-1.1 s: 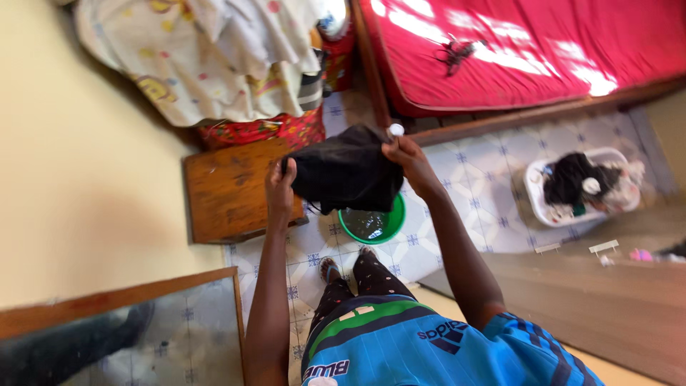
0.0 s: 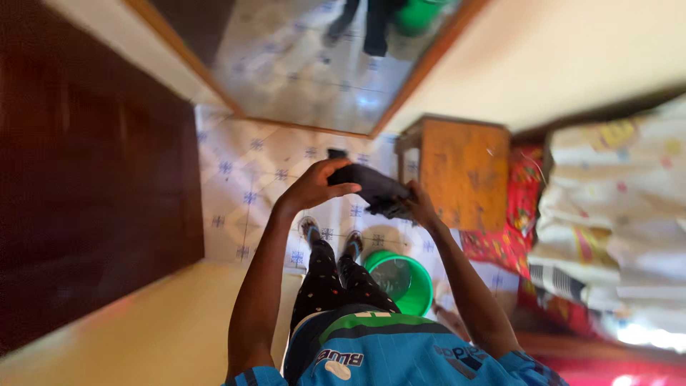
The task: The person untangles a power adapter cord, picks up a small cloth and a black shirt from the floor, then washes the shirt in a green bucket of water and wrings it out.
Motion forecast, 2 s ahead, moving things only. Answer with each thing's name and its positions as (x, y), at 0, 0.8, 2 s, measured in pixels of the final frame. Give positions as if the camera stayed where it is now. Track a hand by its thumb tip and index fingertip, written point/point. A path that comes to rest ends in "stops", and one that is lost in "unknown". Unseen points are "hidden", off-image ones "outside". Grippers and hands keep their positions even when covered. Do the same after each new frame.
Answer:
black shirt: (375, 190) (303, 169) (344, 163)
left hand: (357, 189)/(354, 173) (242, 184)/(243, 178) (361, 162)/(349, 150)
right hand: (392, 201)/(399, 193) (353, 175)/(353, 173) (366, 182)/(368, 167)

